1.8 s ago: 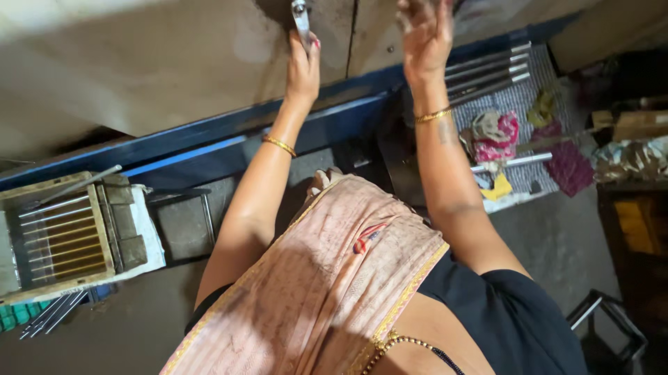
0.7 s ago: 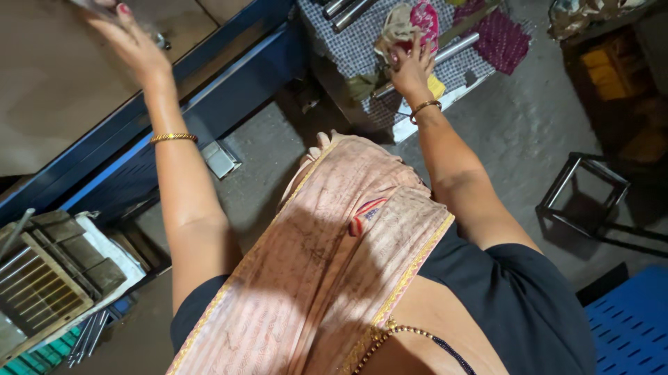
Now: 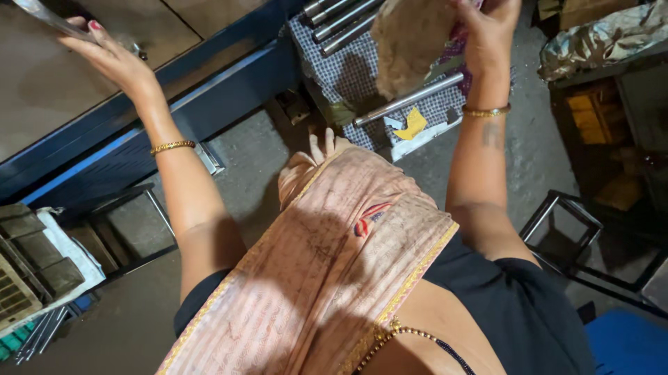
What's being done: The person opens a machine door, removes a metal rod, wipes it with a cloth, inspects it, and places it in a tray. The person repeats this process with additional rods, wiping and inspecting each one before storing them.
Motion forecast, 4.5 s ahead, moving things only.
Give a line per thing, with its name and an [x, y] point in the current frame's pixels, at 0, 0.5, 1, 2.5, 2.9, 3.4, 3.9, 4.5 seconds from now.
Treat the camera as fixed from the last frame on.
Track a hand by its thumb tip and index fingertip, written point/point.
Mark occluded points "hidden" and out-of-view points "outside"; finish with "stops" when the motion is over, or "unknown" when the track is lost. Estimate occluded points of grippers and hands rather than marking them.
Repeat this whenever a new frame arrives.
beige rag with pink floral border: [412, 42] [343, 32] [339, 66] [331, 82] [341, 64] [310, 69] [301, 98] [306, 99]
left hand: [87, 13]/[32, 13] [338, 76]/[324, 49] [354, 45]/[370, 18] [360, 44]/[356, 20] [348, 52]/[355, 33] [318, 54]/[318, 25] [300, 83]/[301, 65] [310, 82]/[314, 69]
right hand: [457, 2]/outside [341, 83]/[330, 24] [329, 56]/[327, 20] [451, 13]/outside [353, 57]/[340, 62] [346, 83]/[338, 60] [365, 126]/[359, 120] [372, 124]/[373, 110]

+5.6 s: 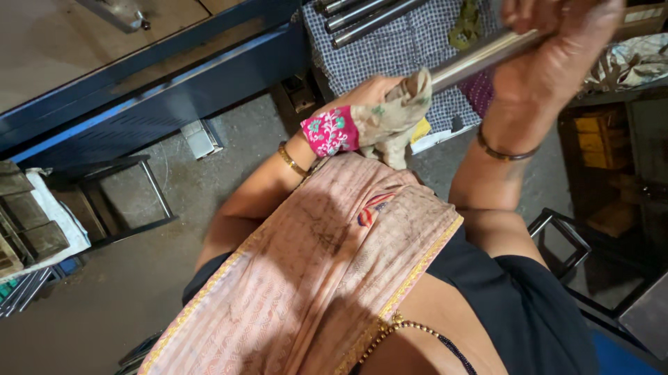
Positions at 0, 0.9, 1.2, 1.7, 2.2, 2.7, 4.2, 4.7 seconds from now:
beige rag with pink floral border: [378, 121] [346, 93] [338, 79] [326, 38] [363, 47] [412, 95] [416, 56] [370, 112]
shiny steel tube: [480, 57] [498, 91] [533, 49] [332, 65] [305, 60] [282, 78] [203, 60] [240, 101]
left hand: [406, 125]/[414, 102] [353, 85]/[353, 62] [368, 73]/[366, 48] [319, 34]/[324, 11] [340, 34]/[331, 6] [418, 95]/[410, 51] outside/[148, 20] [192, 48]/[208, 61]
right hand: [615, 14]/[563, 16] outside/[648, 93] outside [531, 79]/[462, 92] [495, 77]/[443, 23] [492, 95]/[441, 20] [406, 105]/[411, 63] [368, 134]/[359, 102]

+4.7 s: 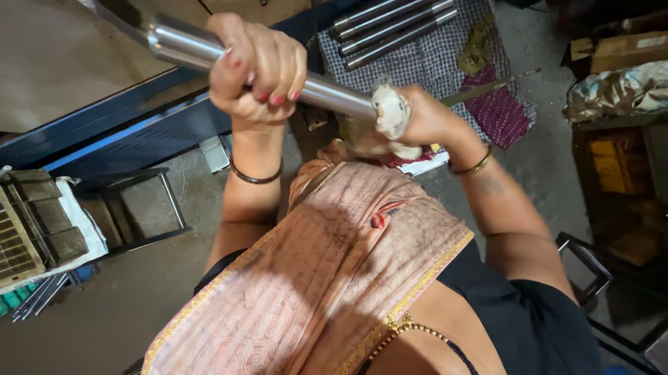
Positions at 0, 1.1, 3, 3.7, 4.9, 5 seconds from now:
beige rag with pink floral border: [384, 123] [399, 127] [419, 56] [422, 38] stops
shiny steel tube: [277, 78] [290, 63] [384, 82] [392, 78] [339, 10] [327, 17]
cleaning rod with olive green cloth: [464, 96] [464, 96] [464, 96] [478, 86] [360, 62] [351, 77]
left hand: [230, 51]/[241, 65] [187, 10]/[214, 42] [378, 110]/[371, 100] [391, 105]/[386, 93] [372, 30]/[362, 8] [362, 32]/[354, 11]
right hand: [382, 144]/[373, 113] [401, 87]/[377, 104] [445, 55]/[476, 47] [473, 81]/[491, 78] [362, 79]/[355, 76] [354, 96]/[354, 96]

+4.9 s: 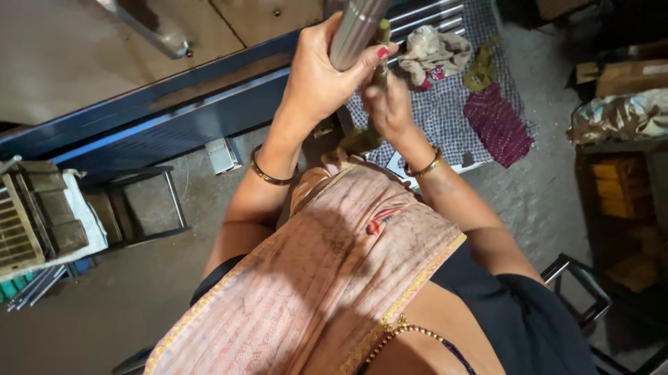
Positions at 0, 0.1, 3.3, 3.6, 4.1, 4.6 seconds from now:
shiny steel tube: [357, 29] [345, 35] [93, 266] [115, 271] [155, 216] [305, 183]
cleaning rod with olive green cloth: [380, 83] [370, 93] [175, 298] [182, 307] [194, 320] [336, 128]
left hand: [387, 49]/[378, 28] [378, 50]/[371, 31] [17, 276]/[42, 283] [47, 262]/[76, 270] [180, 216]/[179, 215] [307, 203]/[297, 192]
right hand: [374, 92]/[367, 89] [364, 108]/[364, 107] [279, 236]/[278, 226] [193, 282]/[192, 251] [223, 194]/[205, 174] [337, 118]/[329, 125]

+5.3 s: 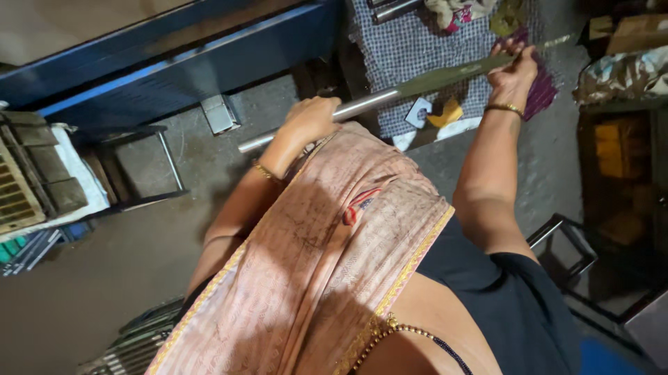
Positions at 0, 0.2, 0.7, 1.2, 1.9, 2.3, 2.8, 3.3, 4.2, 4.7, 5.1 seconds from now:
shiny steel tube: [318, 120] [306, 111] [231, 93] [285, 97] [240, 181] [212, 228] [174, 266] [179, 262] [176, 248] [177, 250] [186, 238]
cleaning rod with olive green cloth: [459, 73] [449, 68] [433, 63] [416, 47] stops
left hand: [339, 129]/[336, 110] [328, 120]/[324, 106] [256, 92]/[239, 88] [289, 97]/[282, 92] [272, 153]/[245, 133] [230, 203]/[212, 194] [180, 250]/[168, 261] [201, 249]/[192, 245] [211, 235]/[207, 229] [191, 233]/[185, 236] [188, 239]/[181, 240]
right hand: [539, 36]/[527, 32] [528, 28]/[530, 25] [514, 16]/[513, 11] [350, 56]/[334, 11] [250, 209]/[216, 195] [224, 259]/[193, 256] [209, 266]/[188, 269] [201, 262]/[171, 252] [173, 274]/[139, 255] [166, 257]/[154, 254] [168, 248]/[149, 256]

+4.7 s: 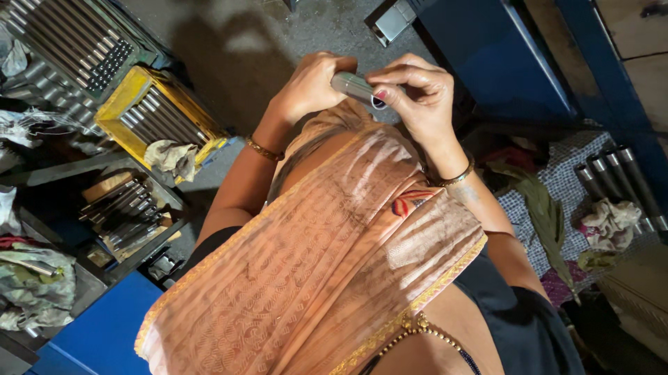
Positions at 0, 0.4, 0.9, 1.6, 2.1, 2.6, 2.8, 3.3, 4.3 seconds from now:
shiny steel tube: [353, 86] [349, 83] [349, 73] [324, 41] [346, 78] [344, 80] [345, 74] outside outside
left hand: [355, 86]/[347, 79] [352, 86]/[344, 77] [360, 78]/[345, 77] outside/[299, 20] [353, 34]/[375, 62] [352, 29]/[359, 53] [341, 25]/[346, 47] outside outside
right hand: [373, 91]/[373, 77] [384, 91]/[374, 74] [395, 80]/[390, 89] [360, 98]/[376, 60] [331, 117]/[335, 82] [331, 127]/[333, 91] [360, 133]/[359, 86] [365, 76]/[376, 43] outside

